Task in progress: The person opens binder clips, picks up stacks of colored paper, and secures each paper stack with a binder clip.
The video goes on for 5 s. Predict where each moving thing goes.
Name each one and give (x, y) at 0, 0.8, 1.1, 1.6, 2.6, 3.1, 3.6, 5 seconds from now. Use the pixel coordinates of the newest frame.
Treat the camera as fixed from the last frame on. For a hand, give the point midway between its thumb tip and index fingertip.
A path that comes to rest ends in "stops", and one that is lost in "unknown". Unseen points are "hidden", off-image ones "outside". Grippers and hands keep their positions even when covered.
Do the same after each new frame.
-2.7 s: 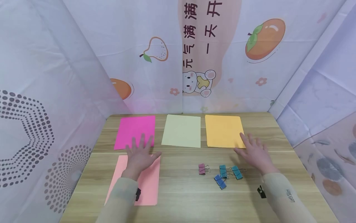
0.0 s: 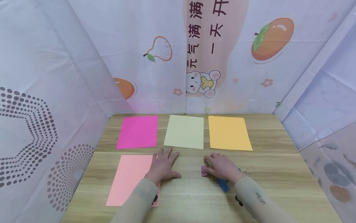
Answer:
right hand: (204, 167) (206, 171) (208, 171) (210, 173) (209, 173) (211, 174) (211, 175) (206, 172)

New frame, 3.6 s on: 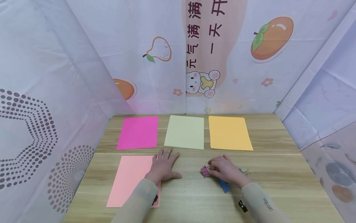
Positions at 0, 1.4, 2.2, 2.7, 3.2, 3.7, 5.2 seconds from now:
pink binder clip: (205, 172) (205, 169) (205, 168) (205, 168) (205, 168) (205, 168) (207, 164)

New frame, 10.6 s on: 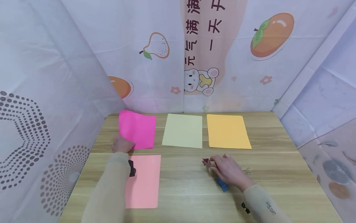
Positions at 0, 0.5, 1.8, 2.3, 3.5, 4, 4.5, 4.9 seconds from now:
pink binder clip: (206, 162) (206, 162) (207, 162) (208, 162) (208, 155) (209, 151) (209, 147) (210, 144)
magenta paper stack: (137, 131) (136, 132) (136, 131) (133, 127) (170, 137) (177, 141) (179, 144) (181, 145)
left hand: (124, 143) (121, 141) (112, 141) (110, 139) (147, 150) (154, 152) (157, 153) (158, 153)
right hand: (210, 166) (210, 166) (211, 166) (211, 165) (212, 160) (213, 154) (214, 151) (214, 148)

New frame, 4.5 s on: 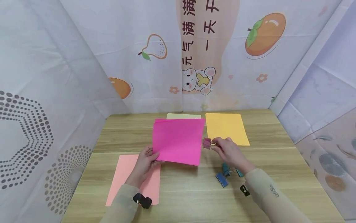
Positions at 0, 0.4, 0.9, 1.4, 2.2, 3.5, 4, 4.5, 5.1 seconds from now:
pink binder clip: (207, 144) (208, 141) (207, 142) (205, 142) (205, 144) (184, 129) (172, 127) (163, 129) (157, 127)
magenta paper stack: (178, 142) (180, 143) (180, 144) (183, 144) (183, 143) (163, 132) (152, 130) (145, 131) (140, 133)
left hand: (156, 151) (158, 152) (159, 152) (161, 153) (161, 153) (142, 147) (132, 144) (125, 143) (119, 141)
right hand: (212, 147) (212, 145) (211, 146) (208, 146) (207, 146) (213, 148) (217, 149) (218, 151) (219, 153)

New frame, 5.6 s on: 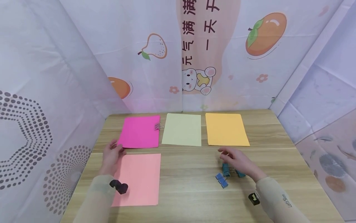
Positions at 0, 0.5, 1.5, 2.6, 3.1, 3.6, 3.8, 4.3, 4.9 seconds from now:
left hand: (115, 143) (125, 141) (156, 145) (171, 159) (171, 160) unknown
right hand: (219, 155) (219, 155) (218, 158) (219, 161) (219, 164) (221, 168) (221, 169) stops

